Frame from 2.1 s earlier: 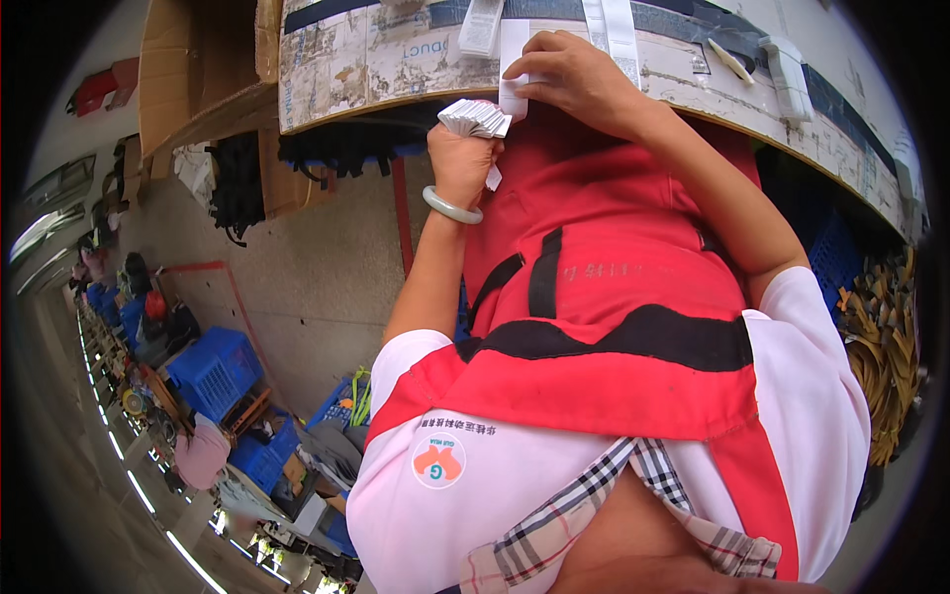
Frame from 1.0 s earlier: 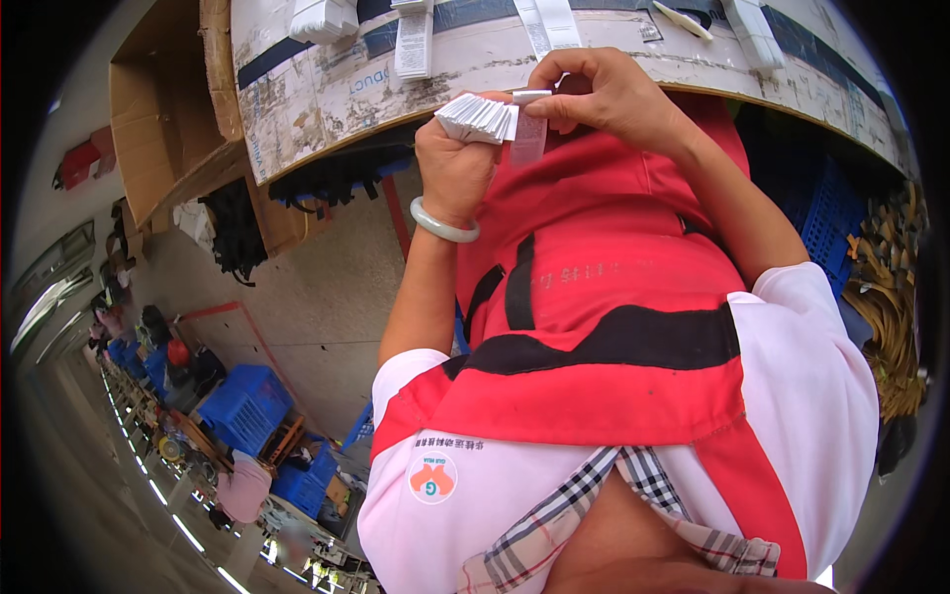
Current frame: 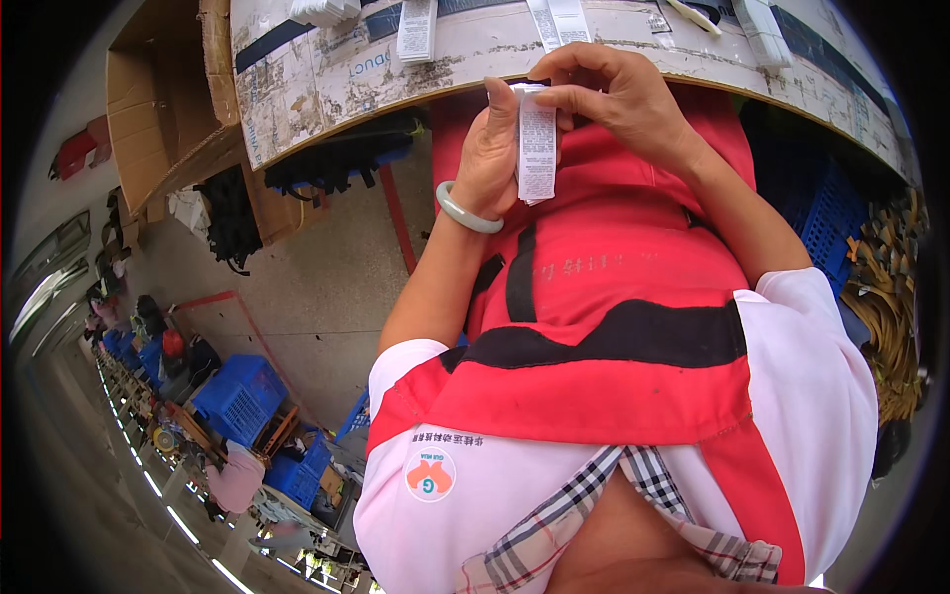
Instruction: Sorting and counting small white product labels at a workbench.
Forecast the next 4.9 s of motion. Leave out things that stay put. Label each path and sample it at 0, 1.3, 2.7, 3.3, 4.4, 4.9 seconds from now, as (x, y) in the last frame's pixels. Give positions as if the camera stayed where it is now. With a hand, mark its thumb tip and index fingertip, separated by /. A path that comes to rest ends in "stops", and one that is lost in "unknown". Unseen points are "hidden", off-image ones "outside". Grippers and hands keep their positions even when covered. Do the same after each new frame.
bundle of folded white labels: (527, 119) (539, 123) (518, 99) (502, 86) (505, 82) (490, 78)
white printed label: hidden (569, 25) (568, 28) (557, 91) (535, 129) hidden
white printed label: hidden hidden hidden hidden (566, 31) (537, 89)
left hand: (480, 83)/(559, 106) (577, 137)/(576, 145) (551, 104)/(549, 92) (534, 93)/(537, 71) (533, 85)/(539, 63) (517, 86)/(522, 63)
right hand: (547, 96)/(543, 89) (560, 123)/(558, 117) (572, 26)/(568, 14) (568, 73)/(562, 61) (566, 13)/(570, 6) (563, 62)/(555, 53)

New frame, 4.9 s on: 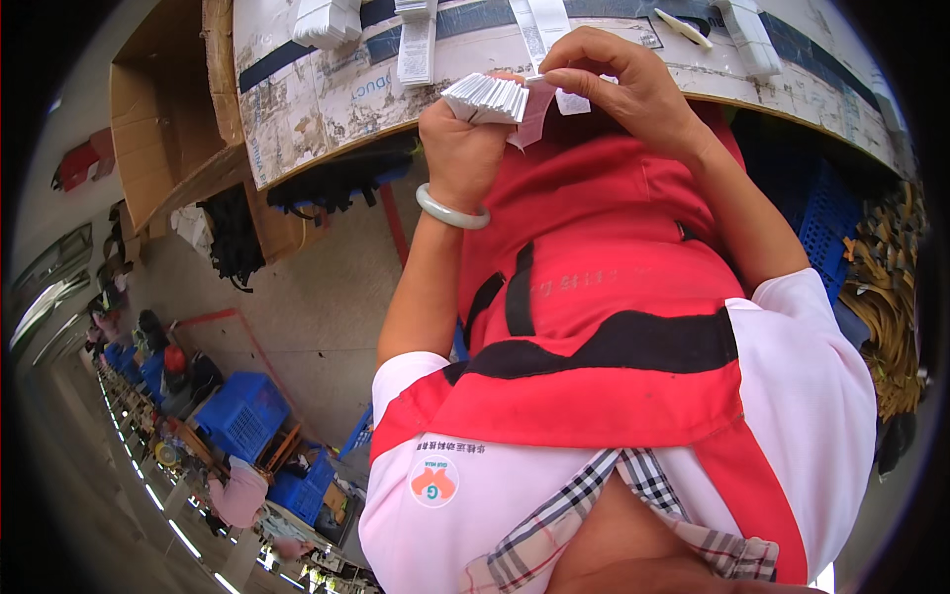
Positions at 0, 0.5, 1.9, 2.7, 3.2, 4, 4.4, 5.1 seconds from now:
bundle of folded white labels: (487, 101) (480, 105) (498, 99) (500, 114) (514, 127) (514, 132) (536, 150) (495, 98)
white printed label: (533, 111) (557, 143) hidden hidden hidden hidden hidden hidden
white printed label: hidden (553, 49) (544, 114) (548, 147) (533, 159) hidden hidden hidden
white printed label: hidden hidden hidden hidden hidden hidden (559, 53) (543, 75)
left hand: (513, 109)/(517, 86) (520, 97)/(530, 99) (519, 110)/(527, 80) (510, 94)/(548, 111) (481, 100)/(554, 116) (548, 138)/(552, 137) (574, 165)/(571, 169) (530, 88)/(518, 69)
right hand: (557, 84)/(549, 75) (569, 128)/(567, 130) (559, 84)/(549, 72) (551, 104)/(544, 103) (544, 114)/(540, 107) (547, 155)/(519, 100) (555, 153)/(554, 144) (555, 54)/(548, 44)

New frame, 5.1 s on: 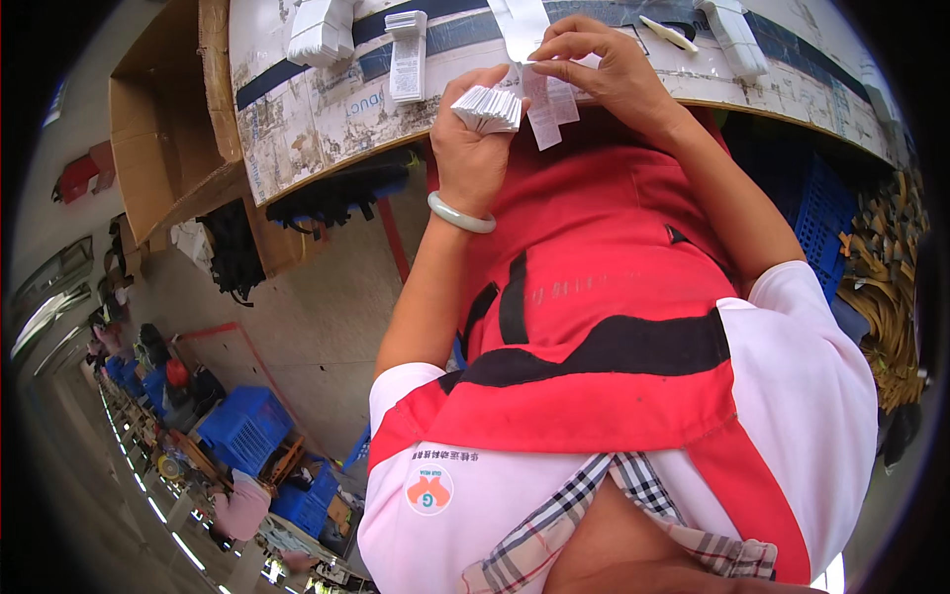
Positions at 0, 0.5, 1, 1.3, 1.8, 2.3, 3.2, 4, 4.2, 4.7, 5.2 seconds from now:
white printed label: (534, 86) (531, 112) (537, 132) (533, 132) (555, 157) (521, 175) hidden hidden hidden hidden hidden
white printed label: hidden hidden hidden hidden (546, 61) (553, 68) (555, 122) (544, 115) (543, 123) (539, 117) (555, 191)
left hand: (523, 99)/(511, 80) (522, 105)/(519, 89) (528, 111)/(522, 98) (525, 113)/(517, 99) (524, 110)/(530, 112) (535, 118)/(546, 114) (503, 110)/(510, 91) (504, 120)/(506, 98) (512, 125)/(519, 101) (514, 124)/(519, 101) (521, 115)/(534, 116)
right hand: (547, 65)/(540, 55) (547, 92)/(542, 85) (544, 100)/(541, 92) (549, 101)/(542, 94) (545, 115)/(546, 120) (549, 38)/(553, 32) (553, 83)/(557, 78) (549, 95)/(552, 86) (546, 101)/(546, 89) (544, 101)/(538, 98) (549, 146)/(550, 147)

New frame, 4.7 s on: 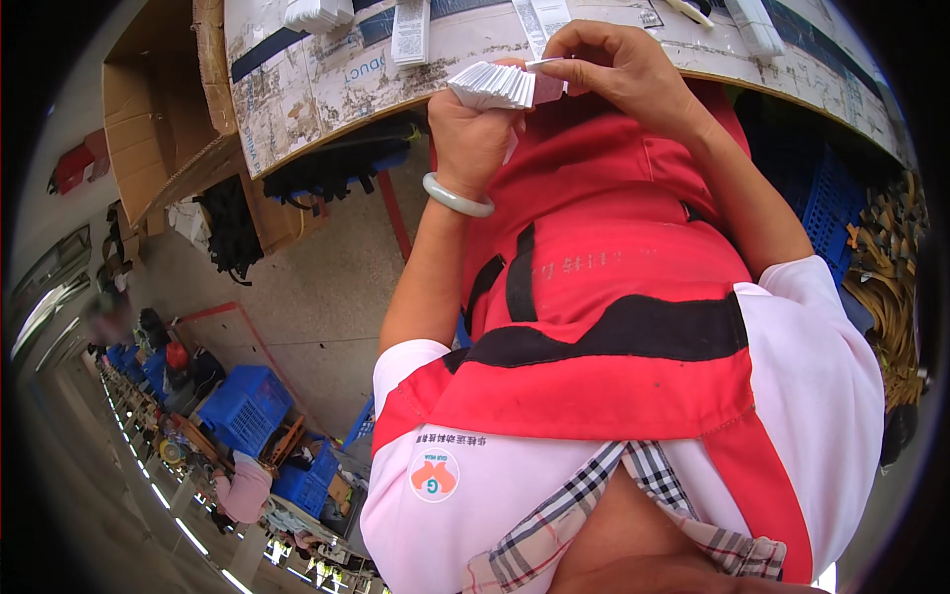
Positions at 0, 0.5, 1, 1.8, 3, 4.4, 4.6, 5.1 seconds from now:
bundle of folded white labels: (493, 86) (488, 93) (510, 107) (530, 123) (526, 98) (493, 84) stops
white printed label: (546, 83) (565, 158) (540, 156) hidden hidden hidden hidden hidden
white printed label: hidden hidden hidden (554, 27) (554, 27) (542, 102) (542, 104) (540, 135)
left hand: (520, 91)/(525, 67) (527, 81)/(540, 83) (542, 97)/(554, 102) (574, 134)/(574, 140) (566, 100)/(569, 102) (524, 88)/(523, 65) (526, 90)/(527, 66) (527, 73)/(553, 84)
right hand: (552, 68)/(545, 65) (558, 112)/(558, 113) (547, 95)/(528, 71) (549, 112)/(541, 106) (629, 2)/outside (560, 70)/(550, 61) (560, 73)/(552, 66) (551, 88)/(550, 92)

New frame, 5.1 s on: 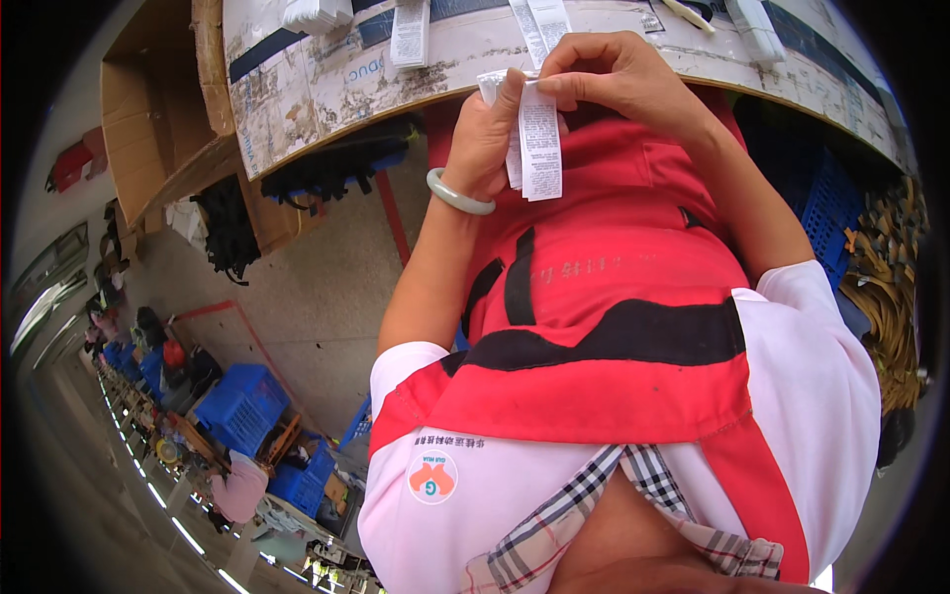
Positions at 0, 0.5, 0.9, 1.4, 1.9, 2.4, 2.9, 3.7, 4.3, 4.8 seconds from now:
bundle of folded white labels: (499, 92) (498, 88) (487, 80) (493, 85) (499, 88) (482, 71) (481, 83) (483, 85) (507, 88) (487, 70)
white printed label: (551, 21) (555, 32) (536, 95) (546, 101) (515, 141) hidden hidden hidden hidden hidden
white printed label: hidden hidden hidden hidden (557, 46) (531, 69) (538, 84) (553, 117) (528, 146) hidden
white printed label: hidden hidden hidden hidden hidden hidden hidden (545, 21) (556, 35) (532, 69)
left hand: (528, 77)/(553, 88) (540, 88)/(539, 78) (517, 80)/(516, 58) (529, 85)/(526, 74) (526, 84)/(542, 79) (524, 63)/(511, 42) (518, 90)/(517, 65) (527, 84)/(528, 77) (545, 87)/(550, 84) (516, 76)/(514, 48)
right hand: (552, 93)/(550, 96) (552, 19)/(546, 6) (553, 65)/(548, 56) (551, 69)/(549, 68) (549, 28)/(541, 22) (548, 41)/(547, 33) (552, 66)/(542, 63) (554, 93)/(555, 94) (550, 2)/outside (553, 40)/(555, 34)

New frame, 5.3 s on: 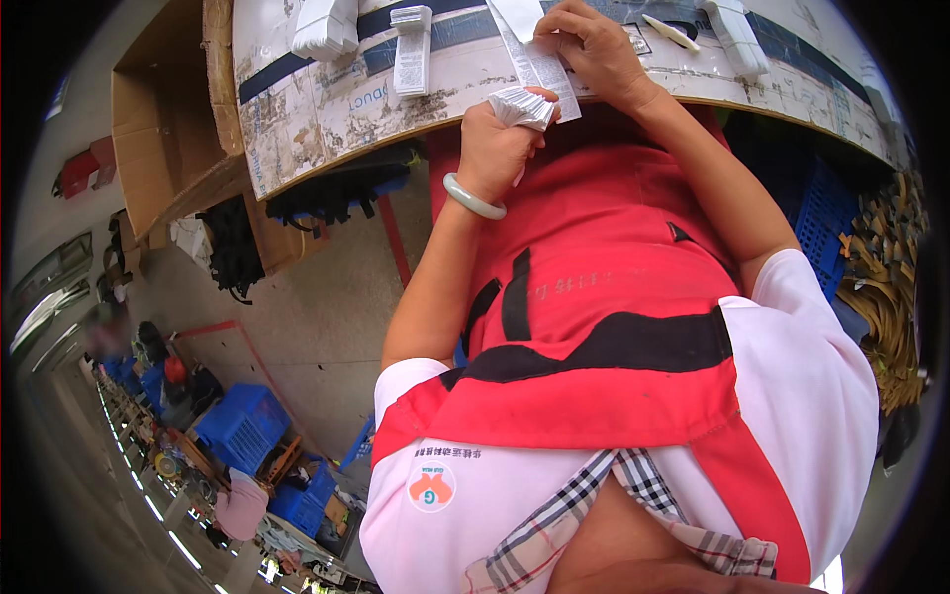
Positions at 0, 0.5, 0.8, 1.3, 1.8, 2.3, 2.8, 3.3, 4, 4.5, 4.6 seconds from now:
bundle of folded white labels: (521, 108) (496, 105) (485, 98) (480, 105) (488, 109) (495, 118) (489, 108) (481, 112) (481, 115) stops
white printed label: (540, 48) (546, 67) (540, 83) (532, 102) (539, 121) (519, 174) hidden hidden hidden hidden hidden
white printed label: hidden hidden hidden hidden hidden (553, 74) (532, 96) (531, 120) (534, 130) (553, 171) (532, 171)
left hand: (549, 115)/(551, 100) (522, 109)/(528, 91) (512, 97)/(510, 78) (517, 104)/(514, 85) (522, 110)/(520, 100) (526, 113)/(540, 110) (514, 99)/(503, 77) (522, 108)/(517, 88) (522, 112)/(515, 95) (519, 108)/(528, 116) (503, 104)/(537, 117)
right hand: (548, 42)/(548, 33) (552, 36)/(552, 36) (551, 47)/(553, 44) (543, 83)/(533, 78) (540, 100)/(540, 103) (544, 49)/(541, 39) (544, 69)/(550, 60) (544, 93)/(536, 84) (546, 97)/(536, 92) (544, 125)/(550, 129) (536, 118)/(539, 122)

